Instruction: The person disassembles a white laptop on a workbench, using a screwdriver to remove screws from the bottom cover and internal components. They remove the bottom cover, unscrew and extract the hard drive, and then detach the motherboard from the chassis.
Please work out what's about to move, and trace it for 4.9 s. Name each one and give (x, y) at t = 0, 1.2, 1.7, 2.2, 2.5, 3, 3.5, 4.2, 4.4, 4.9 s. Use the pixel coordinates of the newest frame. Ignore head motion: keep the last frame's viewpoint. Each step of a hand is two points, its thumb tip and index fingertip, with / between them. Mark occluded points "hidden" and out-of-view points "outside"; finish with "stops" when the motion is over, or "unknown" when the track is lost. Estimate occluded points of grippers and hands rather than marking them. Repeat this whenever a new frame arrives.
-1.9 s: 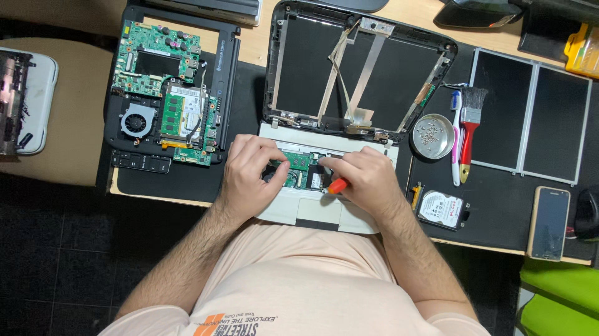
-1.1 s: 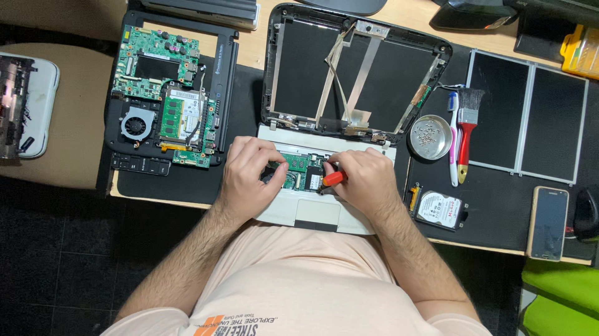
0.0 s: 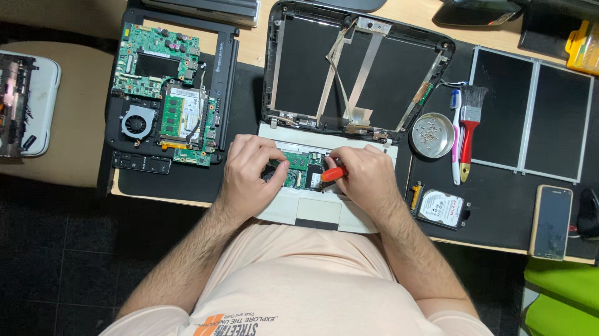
orange-handled screwdriver: (332, 175) (433, 177) (421, 204) (417, 202) (415, 203) (437, 194) (442, 193) (431, 230) (438, 228) (443, 191)
2.5-inch hard drive: (442, 208) (442, 208) (442, 208) (442, 208) (442, 208) (442, 208) (442, 208) (453, 203) (465, 201) (495, 208)
left hand: (286, 158)/(283, 161) (249, 147)/(261, 141) (246, 154)/(260, 150) (244, 167)/(257, 164) (245, 167)/(262, 166) (253, 164)/(266, 164) (253, 166)/(268, 166) (254, 165)/(270, 166) (254, 165)/(270, 166) (341, 196)/(356, 178)
right hand: (329, 158)/(333, 157) (436, 163)/(416, 177) (433, 201)/(413, 192) (426, 198)/(410, 189) (393, 204)/(419, 184) (443, 192)/(421, 183) (444, 186)/(448, 177) (413, 204)/(432, 223) (425, 203)/(439, 217) (423, 174)/(424, 186)

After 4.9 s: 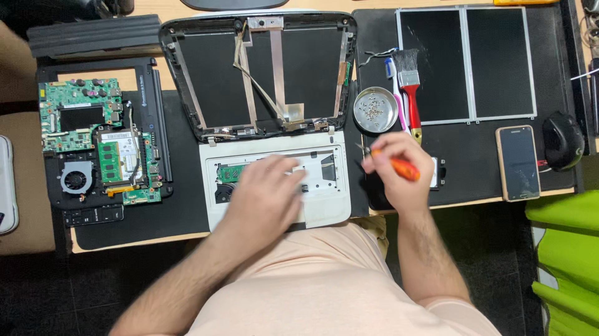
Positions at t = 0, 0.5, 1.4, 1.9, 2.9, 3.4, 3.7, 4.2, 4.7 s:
orange-handled screwdriver: (395, 164) (378, 128) (371, 130) (369, 127) (381, 130) (367, 141) (361, 141) hidden hidden
left hand: (297, 196)/(306, 174) (348, 210)/(339, 160) stops
right hand: (371, 153)/(377, 164) (358, 125)/(386, 113) (355, 128)/(380, 114) (353, 125)/(376, 114) (365, 126)/(380, 124) (367, 141)/(365, 137) (368, 142)/(359, 137) (360, 131)/(358, 130) (361, 132)/(362, 134)

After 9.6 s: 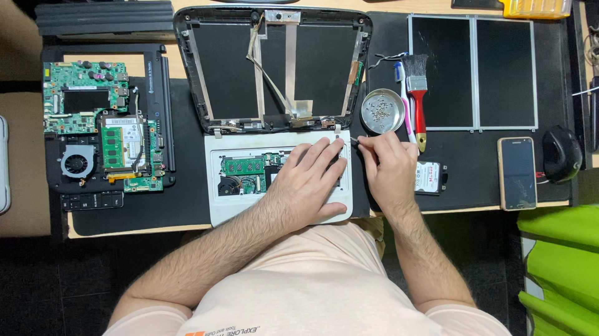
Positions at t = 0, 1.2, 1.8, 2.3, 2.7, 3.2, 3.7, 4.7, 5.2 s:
left hand: (347, 209)/(343, 161) (347, 209)/(343, 162) (345, 212)/(344, 170) (345, 214)/(356, 181) (340, 223)/(352, 194) (342, 215)/(343, 162) stops

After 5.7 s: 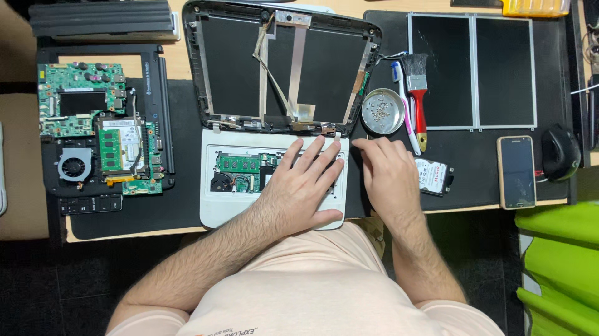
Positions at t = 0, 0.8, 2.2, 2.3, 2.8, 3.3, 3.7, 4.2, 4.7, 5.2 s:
orange-handled screwdriver: hidden (360, 159) (383, 166) (379, 168) (378, 161) (363, 169) (361, 177) (358, 187) (356, 198) (355, 200)
white laptop with open lid: (277, 131) (275, 129) (271, 118) (271, 118) (271, 117) (270, 117) (271, 117) (264, 113) stops
left hand: (343, 216)/(341, 163) (334, 229)/(331, 192) (337, 216)/(329, 180) (337, 216)/(329, 181) (337, 216)/(328, 181) (336, 219)/(330, 182) (334, 217)/(330, 180) (336, 203)/(330, 170) stops
right hand: (365, 154)/(354, 145) (362, 165)/(364, 147) (368, 161)/(381, 157) (362, 162)/(375, 159) (357, 163)/(369, 156) (364, 168)/(361, 163) (367, 172)/(350, 163) (369, 179)/(351, 169) (362, 203)/(353, 195) (363, 204)/(354, 198)

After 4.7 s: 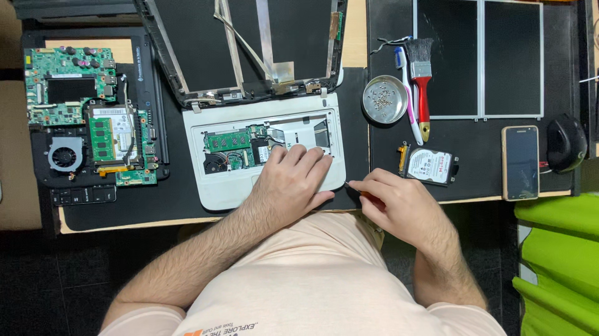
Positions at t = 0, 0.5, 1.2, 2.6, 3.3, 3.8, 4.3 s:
right hand: (363, 195)/(353, 187) (363, 196)/(354, 190) (362, 196)/(353, 194) (357, 202)/(349, 198) (351, 190)/(352, 188) (355, 196)/(347, 193) (351, 197)/(341, 189)

